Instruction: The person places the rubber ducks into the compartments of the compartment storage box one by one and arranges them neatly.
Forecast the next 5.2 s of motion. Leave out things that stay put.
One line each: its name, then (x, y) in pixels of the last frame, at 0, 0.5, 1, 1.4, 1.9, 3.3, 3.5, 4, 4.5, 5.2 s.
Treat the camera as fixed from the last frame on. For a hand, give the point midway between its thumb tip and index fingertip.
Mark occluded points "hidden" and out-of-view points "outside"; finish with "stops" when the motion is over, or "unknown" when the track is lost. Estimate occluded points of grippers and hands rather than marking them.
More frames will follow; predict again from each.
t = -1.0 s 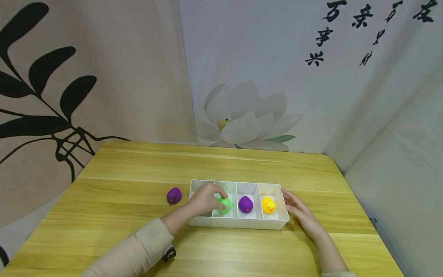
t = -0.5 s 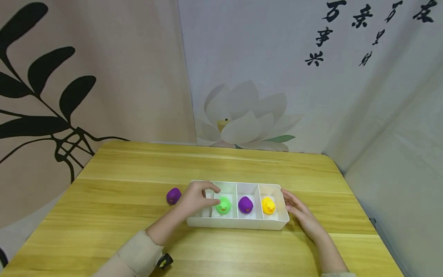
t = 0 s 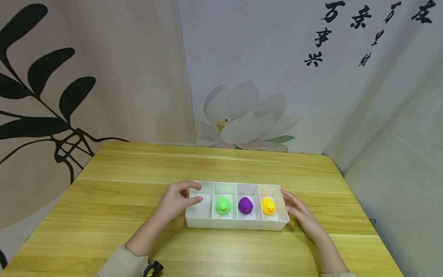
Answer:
purple rubber duck: (174, 196) (174, 196) (174, 197) (173, 196) (174, 197) (175, 193) (177, 192) (186, 192) (195, 192) (201, 198)
left hand: (198, 193) (177, 190) (167, 193) (167, 195) (169, 196) (170, 192) (173, 191) (182, 191) (191, 192) (198, 197)

